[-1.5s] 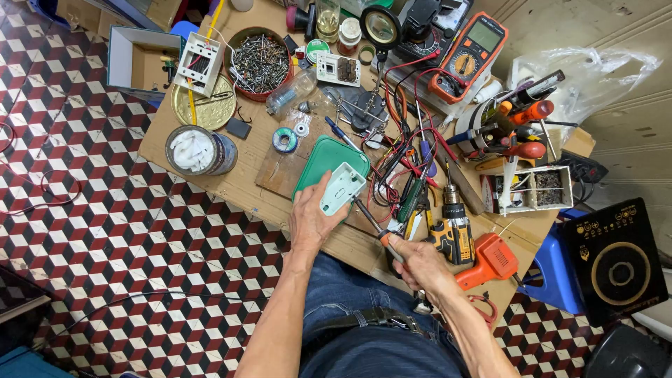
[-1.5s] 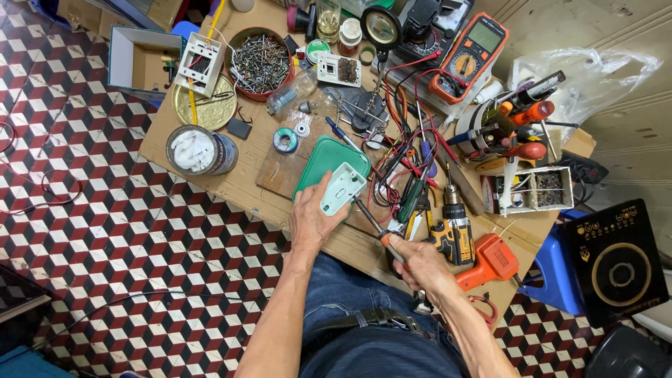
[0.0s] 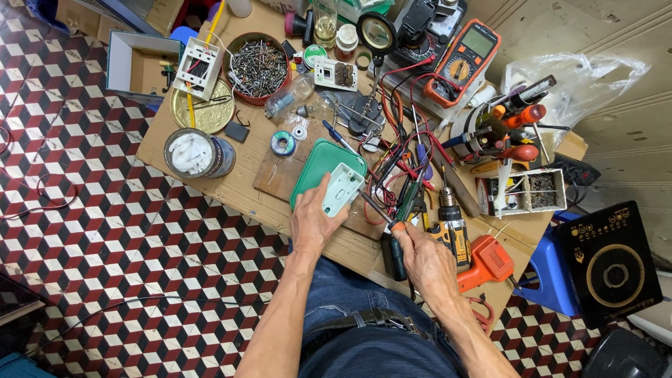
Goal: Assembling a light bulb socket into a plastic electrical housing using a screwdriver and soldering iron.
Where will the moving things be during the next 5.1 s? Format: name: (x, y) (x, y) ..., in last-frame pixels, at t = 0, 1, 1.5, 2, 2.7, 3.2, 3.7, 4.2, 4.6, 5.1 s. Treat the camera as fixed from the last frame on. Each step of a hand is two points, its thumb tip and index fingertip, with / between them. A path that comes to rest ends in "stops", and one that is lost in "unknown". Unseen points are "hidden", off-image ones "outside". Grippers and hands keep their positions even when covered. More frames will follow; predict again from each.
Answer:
orange-handled soldering iron: (397, 227) (390, 230) (388, 234) (389, 231) (386, 233) stops
right hand: (398, 233)/(404, 225) (391, 235)/(394, 233) (391, 236)/(388, 243) (392, 236)/(395, 233) (387, 234)/(386, 248) (387, 235)/(387, 244) (390, 236)/(389, 243) (386, 237)/(387, 259) stops

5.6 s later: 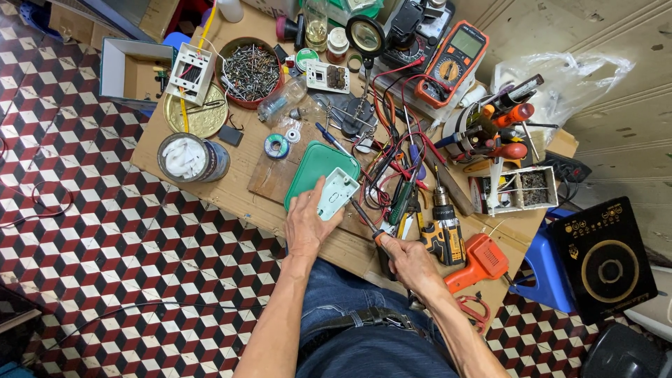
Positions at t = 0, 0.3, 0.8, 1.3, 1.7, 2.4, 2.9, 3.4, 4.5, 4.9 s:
pale green plastic electrical housing: (337, 193) (336, 193) (336, 194) (337, 193) (336, 194) (337, 193) (336, 193) (336, 192) (319, 190) (320, 188)
orange-handled soldering iron: (379, 236) (379, 237) (379, 238) (380, 237) (379, 238) (379, 238) (378, 239) (378, 236) (383, 219) (383, 208)
left hand: (340, 213)/(322, 177) (341, 213)/(321, 177) (341, 214)/(322, 177) (341, 214)/(322, 177) (341, 213)/(321, 177) (341, 214)/(322, 178) (341, 214)/(322, 177) (341, 212)/(321, 176) (320, 199)/(309, 182) (318, 197)/(309, 184)
right hand: (381, 236)/(382, 262) (382, 237)/(382, 264) (383, 238)/(387, 267) (384, 236)/(384, 264) (383, 238)/(387, 268) (383, 239)/(387, 267) (383, 240)/(391, 269) (383, 237)/(381, 259) (383, 225)/(389, 217) (384, 216)/(391, 204)

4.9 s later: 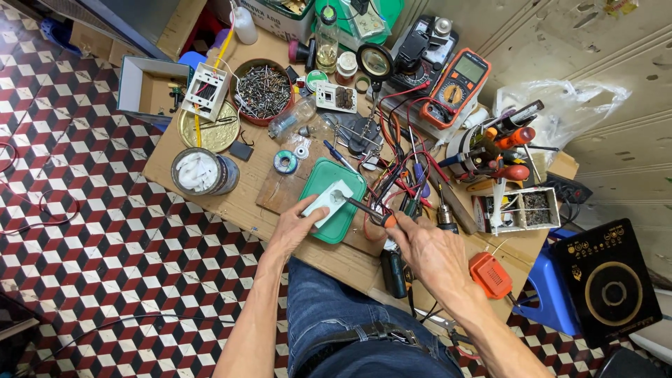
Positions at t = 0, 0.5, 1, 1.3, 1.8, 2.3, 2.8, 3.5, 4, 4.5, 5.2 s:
pale green plastic electrical housing: (328, 203) (325, 204) (328, 203) (327, 198) (336, 190) (337, 191) (338, 191) (339, 192) (338, 193) (330, 188) (325, 190)
orange-handled soldering iron: (390, 223) (380, 240) (390, 213) (394, 214) (398, 227) (400, 230) (395, 233) (394, 237) (391, 241) (399, 231) (388, 231)
left hand: (326, 211)/(317, 199) (321, 209)/(315, 199) (328, 208)/(318, 199) (333, 200)/(300, 176) (349, 196)/(321, 172) (351, 197)/(323, 172) (353, 199)/(326, 171) (355, 201)/(329, 171) (355, 201)/(330, 171) (332, 185)/(316, 168) (323, 188)/(307, 169)
right hand: (391, 231)/(398, 219) (381, 246)/(386, 232) (393, 223)/(393, 204) (397, 224)/(401, 213) (399, 228)/(402, 227) (400, 231)/(405, 229) (398, 234)/(402, 236) (394, 238)/(398, 242) (393, 241)/(394, 251) (404, 232)/(400, 235) (390, 232)/(392, 232)

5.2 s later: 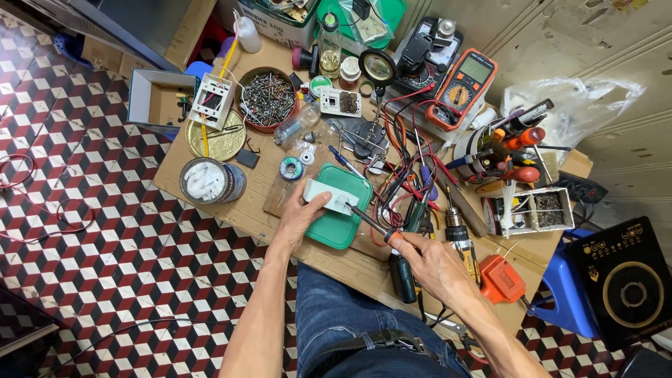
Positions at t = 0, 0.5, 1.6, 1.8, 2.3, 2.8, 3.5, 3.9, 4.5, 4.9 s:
pale green plastic electrical housing: (331, 196) (340, 194) (344, 195) (344, 196) (345, 197) (346, 198) (385, 209) (419, 232) (426, 241) (429, 243)
orange-handled soldering iron: (394, 237) (399, 236) (400, 241) (400, 243) (400, 246) (399, 249) (531, 291) (523, 278) (504, 278) (504, 278)
left hand: (328, 195)/(313, 176) (352, 198)/(328, 169) (359, 205)/(336, 171) (360, 206)/(337, 172) (361, 208)/(340, 173) (363, 209)/(341, 174) (376, 212)/(370, 208) (407, 240)/(402, 232) (411, 253)/(404, 235) (415, 261)/(400, 238)
right hand: (395, 239)/(398, 239) (404, 237)/(406, 240) (400, 241)/(405, 245) (400, 242)/(404, 247) (401, 246)/(419, 276) (402, 247)/(408, 273) (537, 298)/(522, 300) (519, 278)/(529, 289) (457, 256)/(452, 226) (458, 256)/(454, 223)

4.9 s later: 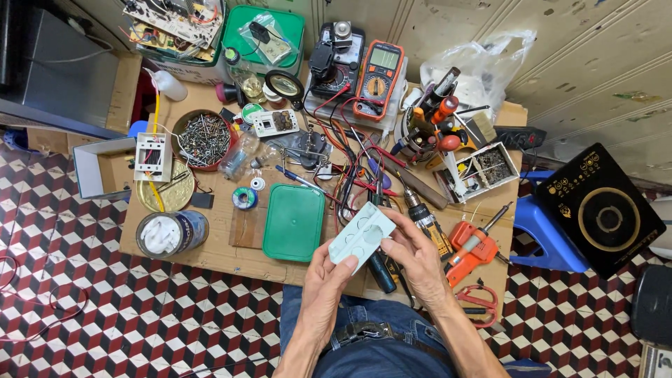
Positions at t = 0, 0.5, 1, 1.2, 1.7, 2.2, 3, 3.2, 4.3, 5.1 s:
pale green plastic electrical housing: (361, 238) (355, 241) (303, 236) (262, 230) (233, 253) (206, 225) (214, 220) (239, 212) (276, 216) (272, 217)
white light bulb socket: (324, 170) (324, 170) (324, 170) (324, 170) (324, 170) (324, 170) (324, 170) (324, 170) (354, 198) (305, 225)
left hand: (350, 260)/(341, 240) (353, 265)/(335, 248) (292, 254)/(293, 246) (253, 248)/(267, 245) (235, 270)/(242, 259) (198, 237)/(218, 233) (210, 231)/(221, 224) (235, 224)/(239, 215) (274, 226)/(275, 214) (279, 238)/(266, 202)
right hand: (383, 244)/(379, 214) (399, 225)/(375, 216) (357, 208)/(357, 209) (384, 204)/(387, 209) (307, 201)/(300, 189) (280, 217)/(280, 205) (252, 191)/(245, 175) (312, 193)/(311, 194) (341, 200)/(358, 180) (285, 231)/(289, 207)

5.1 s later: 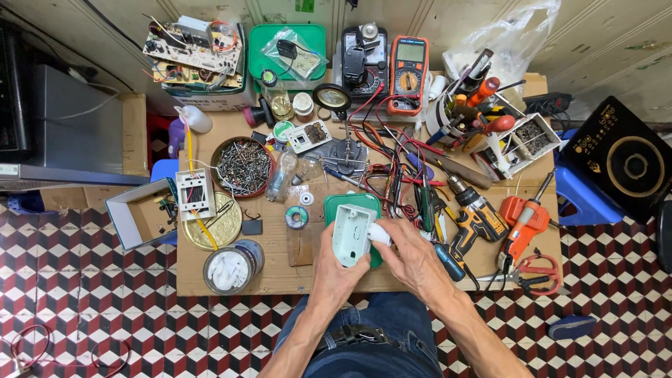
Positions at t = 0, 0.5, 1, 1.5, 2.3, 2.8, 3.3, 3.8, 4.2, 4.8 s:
pale green plastic electrical housing: (353, 234) (353, 233) (336, 259) (336, 260) (338, 263) (335, 262) (334, 265) (334, 261) (334, 259) (336, 253)
white light bulb socket: (379, 234) (385, 233) (369, 249) (368, 248) (372, 250) (367, 251) (368, 253) (369, 246) (369, 243) (376, 241)
left hand: (367, 254)/(341, 220) (371, 260)/(338, 218) (347, 232)/(349, 223) (348, 228)/(352, 227) (348, 227)/(358, 236) (351, 230)/(353, 234) (353, 235)/(351, 237) (352, 230)/(349, 231) (355, 230)/(348, 229) (362, 235)/(346, 226)
right hand: (379, 246)/(377, 221) (380, 245)/(379, 226) (365, 269)/(368, 238) (367, 271)/(364, 241) (368, 270)/(364, 242) (366, 272)/(364, 241) (364, 275)/(363, 246) (364, 263)/(364, 236) (363, 260)/(365, 232) (366, 256)/(368, 237)

